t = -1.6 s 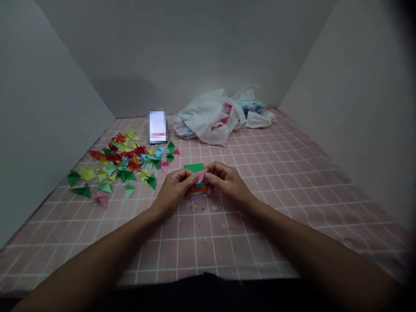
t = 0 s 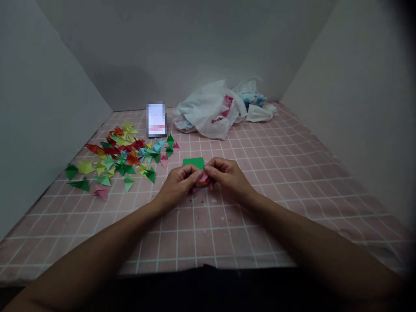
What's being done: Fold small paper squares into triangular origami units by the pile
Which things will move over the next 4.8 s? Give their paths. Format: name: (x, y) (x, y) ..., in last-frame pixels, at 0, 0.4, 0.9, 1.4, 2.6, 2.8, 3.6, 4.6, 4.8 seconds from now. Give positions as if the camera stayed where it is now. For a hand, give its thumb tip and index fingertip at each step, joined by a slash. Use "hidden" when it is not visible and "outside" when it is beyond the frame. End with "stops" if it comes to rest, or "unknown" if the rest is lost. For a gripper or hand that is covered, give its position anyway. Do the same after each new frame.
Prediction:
small folded pink origami paper: (203, 177) (205, 170) (202, 163) (203, 164) (199, 164) (198, 165) (201, 168) (200, 171) (200, 172)
left hand: (206, 171)/(199, 181) (206, 171)/(198, 180) (201, 169)/(197, 177) (198, 173)/(196, 180) (198, 168)/(193, 170) (198, 167)/(193, 171) (202, 171)/(197, 172) stops
right hand: (203, 167)/(208, 175) (206, 160)/(212, 171) (205, 164)/(209, 168) (196, 174)/(198, 172) (201, 169)/(200, 173) (202, 168)/(201, 175) (201, 171)/(203, 173) stops

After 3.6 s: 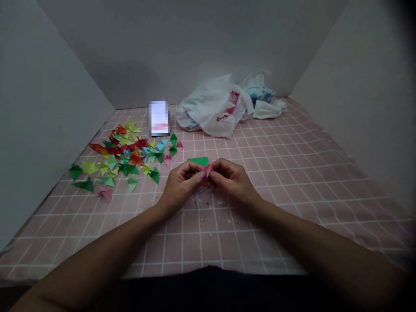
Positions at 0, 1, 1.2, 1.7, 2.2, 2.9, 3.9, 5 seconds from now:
left hand: (208, 172)/(203, 174) (206, 170)/(205, 175) (209, 171)/(205, 176) (210, 172)/(204, 172) (207, 171)/(203, 170) (200, 168)/(200, 168) (205, 169)/(202, 171) (204, 167)/(198, 176)
right hand: (207, 172)/(209, 174) (207, 172)/(210, 177) (207, 173)/(211, 177) (207, 173)/(212, 172) (212, 173)/(213, 170) (212, 168)/(214, 163) (209, 169)/(215, 174) (209, 167)/(214, 173)

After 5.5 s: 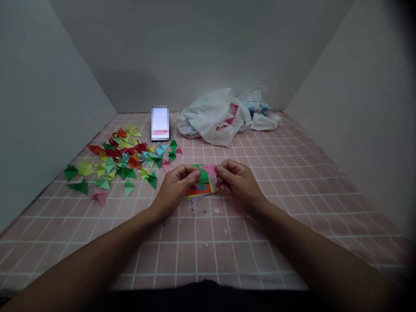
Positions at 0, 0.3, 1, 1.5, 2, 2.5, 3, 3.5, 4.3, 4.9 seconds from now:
small folded pink origami paper: (210, 172) (201, 178) (203, 189) (205, 192) (203, 193) (202, 190) (203, 178) (204, 176) stops
left hand: (201, 172)/(198, 175) (200, 172)/(199, 178) (207, 178)/(202, 182) (208, 181)/(205, 187) (205, 178)/(200, 185) (206, 177)/(199, 184) (199, 173)/(195, 180) (204, 175)/(198, 178) (206, 177)/(201, 179) (210, 180)/(204, 181)
right hand: (215, 167)/(220, 176) (202, 181)/(208, 188) (204, 181)/(208, 185) (204, 183)/(213, 190) (202, 186)/(209, 193) (201, 184)/(207, 191) (208, 175)/(213, 182) (206, 175)/(211, 183) (205, 180)/(207, 182) (206, 180)/(211, 186)

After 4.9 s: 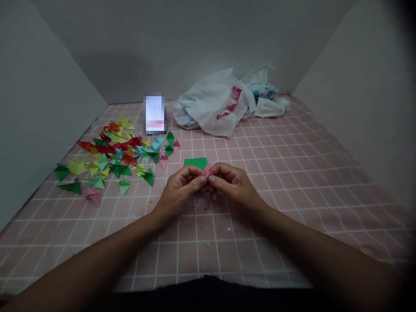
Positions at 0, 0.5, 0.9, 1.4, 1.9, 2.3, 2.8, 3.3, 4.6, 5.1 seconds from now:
small folded pink origami paper: (207, 172) (204, 174) (205, 175) (205, 182) (203, 179) (206, 173) stops
left hand: (210, 178)/(203, 179) (203, 177)/(201, 181) (206, 181)/(200, 182) (203, 182)/(199, 179) (201, 176)/(195, 174) (204, 179)/(199, 175) (204, 181)/(202, 180) (204, 181)/(202, 180) (202, 178)/(204, 181) (204, 177)/(205, 181)
right hand: (206, 179)/(211, 184) (207, 180)/(211, 184) (205, 180)/(211, 183) (207, 182)/(208, 183) (209, 178)/(208, 177) (207, 179)/(209, 182) (208, 178)/(210, 184) (207, 179)/(210, 184) (204, 179)/(210, 182) (207, 175)/(213, 171)

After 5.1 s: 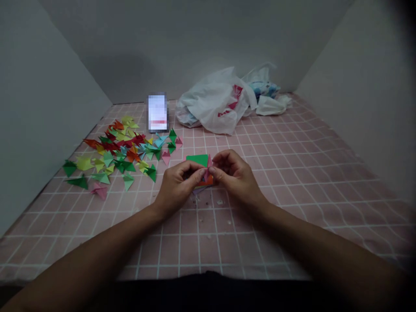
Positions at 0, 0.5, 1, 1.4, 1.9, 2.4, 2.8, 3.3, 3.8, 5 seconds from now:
left hand: (205, 171)/(206, 174) (209, 175)/(204, 170) (202, 171)/(202, 173) (203, 171)/(201, 174) (210, 173)/(205, 176) (206, 170)/(201, 177) (203, 166)/(195, 175) (205, 169)/(196, 165) (209, 173)/(208, 175) (202, 173)/(202, 171)
right hand: (208, 168)/(214, 165) (209, 166)/(214, 170) (207, 169)/(210, 168) (208, 168)/(210, 169) (204, 172)/(211, 176) (203, 174)/(208, 179) (203, 173)/(206, 180) (204, 172)/(205, 174) (206, 174)/(210, 178) (210, 172)/(206, 175)

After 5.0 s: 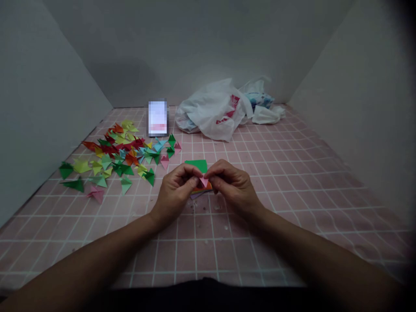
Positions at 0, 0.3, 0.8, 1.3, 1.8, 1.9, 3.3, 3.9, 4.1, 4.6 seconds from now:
left hand: (201, 178)/(201, 176) (202, 177)/(195, 173) (200, 176)/(196, 175) (200, 177)/(200, 177) (202, 175)/(202, 179) (202, 176)/(202, 179) (202, 177)/(202, 178) (204, 181)/(203, 183) (206, 183)/(204, 181) (210, 187)/(202, 180)

